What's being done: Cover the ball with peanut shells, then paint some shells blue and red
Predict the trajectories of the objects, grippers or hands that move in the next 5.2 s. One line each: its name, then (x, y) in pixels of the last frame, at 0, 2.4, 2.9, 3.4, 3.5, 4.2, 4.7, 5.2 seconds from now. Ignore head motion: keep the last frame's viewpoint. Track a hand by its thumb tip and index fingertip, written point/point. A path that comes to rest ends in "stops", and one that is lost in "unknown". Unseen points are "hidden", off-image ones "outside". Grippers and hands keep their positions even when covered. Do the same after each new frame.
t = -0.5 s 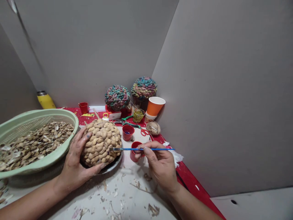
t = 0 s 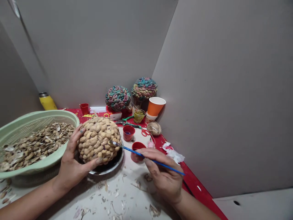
unpainted peanut shell ball: (99, 141) hidden hidden (90, 136) (91, 137) (96, 142) (96, 144) (97, 144)
blue paintbrush: (147, 158) (164, 148) (151, 148) (153, 146) (155, 145) (164, 130) (151, 131) (142, 133)
right hand: (145, 159)/(143, 156) (163, 147)/(159, 152) (151, 147)/(150, 152) (150, 146)/(149, 151) (153, 143)/(152, 148) (170, 127)/(169, 129) (154, 127)/(153, 129) (141, 131)/(141, 132)

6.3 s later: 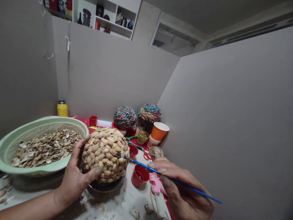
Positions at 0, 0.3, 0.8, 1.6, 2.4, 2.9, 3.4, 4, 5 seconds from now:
blue paintbrush: (168, 178) (169, 176) (195, 176) (158, 171) (160, 175) (163, 188) (158, 185) (160, 187) (161, 189)
small red cup of dark paint: (140, 176) (140, 176) (140, 176) (140, 176) (141, 182) (143, 190) (142, 189) (143, 189) (144, 189)
left hand: (100, 165)/(88, 138) (100, 165)/(87, 138) (103, 175)/(93, 150) unknown
right hand: (158, 175)/(159, 173) (161, 176)/(161, 173) (185, 172)/(184, 170) (157, 171)/(154, 175) (153, 176)/(151, 179) (152, 184)/(154, 188) (152, 182)/(151, 186) (151, 184)/(151, 188) (153, 183)/(153, 188)

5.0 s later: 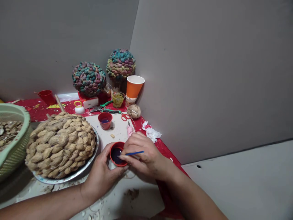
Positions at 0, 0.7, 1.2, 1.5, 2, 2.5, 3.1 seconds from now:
blue paintbrush: (130, 154) (132, 153) (135, 144) (141, 140) (148, 137) (153, 141) (158, 135)
small red cup of dark paint: (119, 154) (120, 156) (120, 155) (119, 155) (117, 153) (117, 153) (112, 153)
left hand: (127, 163)/(123, 147) (126, 165)/(123, 147) (124, 162)/(121, 145) (123, 162)/(119, 144) (124, 161)/(119, 145) (125, 161)/(119, 146) (122, 158)/(118, 147)
right hand: (121, 153)/(123, 157) (122, 154)/(124, 158) (124, 147)/(125, 151) (130, 142)/(130, 147) (136, 139)/(138, 145) (140, 141)/(143, 148) (152, 132)/(150, 137)

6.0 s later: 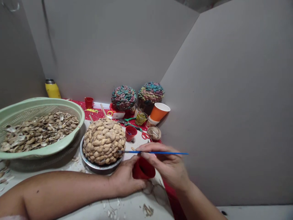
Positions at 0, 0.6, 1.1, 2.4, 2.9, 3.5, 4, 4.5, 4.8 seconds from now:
blue paintbrush: (155, 153) (141, 126) (142, 130) (208, 155) (205, 162) (200, 166) (193, 167) (168, 170) (198, 167)
small red cup of dark paint: hidden (144, 168) (144, 168) (143, 138) (142, 134) (142, 130) stops
small red cup of blue paint: (130, 133) (131, 132) (134, 133) (180, 153) (180, 158) (175, 160) (167, 161) (144, 163) (141, 169)
right hand: (144, 152)/(142, 150) (130, 138)/(134, 122) (134, 140)/(134, 123) (179, 161)/(192, 141) (179, 168)/(191, 148) (172, 171)/(185, 150) (167, 172)/(177, 150) (147, 180)/(154, 151) (179, 164)/(169, 146)

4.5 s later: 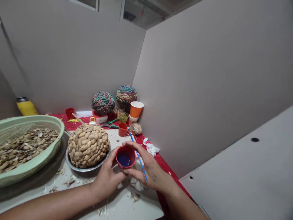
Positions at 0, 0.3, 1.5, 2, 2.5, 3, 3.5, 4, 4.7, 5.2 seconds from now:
blue paintbrush: (139, 156) (154, 146) (135, 152) (137, 152) (132, 154) (133, 149) (132, 154) (132, 149) (130, 150) (127, 153)
small red cup of blue paint: (125, 158) (125, 162) (122, 164) (122, 163) (122, 163) stops
left hand: (126, 171)/(126, 150) (127, 171)/(125, 154) (122, 170)/(120, 154) (122, 170)/(121, 154) (122, 169)/(120, 154) (119, 167)/(117, 152) (119, 168)/(118, 153) (122, 167)/(120, 153) (122, 168)/(122, 155) (122, 170)/(123, 158)
right hand: (125, 170)/(126, 144) (142, 148)/(135, 137) (128, 154)/(128, 157) (127, 154)/(129, 158) (125, 154)/(126, 158) (125, 150)/(126, 155) (124, 153)/(127, 158) (125, 151)/(126, 156) (123, 151)/(125, 157) (121, 154)/(123, 159)

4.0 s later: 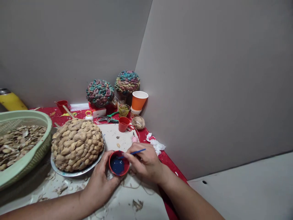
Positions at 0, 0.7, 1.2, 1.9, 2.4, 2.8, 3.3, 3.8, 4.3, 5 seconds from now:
blue paintbrush: (133, 153) (130, 154) (127, 158) (129, 153) (128, 158) (131, 156) (134, 158) (132, 157) (131, 154) (135, 154)
small red cup of blue paint: (119, 164) (118, 164) (119, 166) (118, 165) (119, 165) (120, 166) (119, 166) (119, 166) (120, 167) (108, 174)
left hand: (121, 172)/(118, 154) (122, 172)/(121, 157) (121, 175)/(123, 160) (122, 175)/(122, 160) (122, 175)/(122, 157) (123, 177)/(122, 159) (125, 177)/(121, 159) (125, 176)/(121, 156) (122, 179)/(122, 158) (114, 188)/(110, 164)
right hand: (124, 157)/(126, 162) (122, 156)/(125, 162) (120, 159)/(122, 164) (121, 157)/(123, 162) (121, 158)/(123, 163) (123, 158)/(125, 163) (122, 161)/(124, 167) (122, 160)/(122, 165) (125, 155)/(125, 161) (134, 149)/(134, 152)

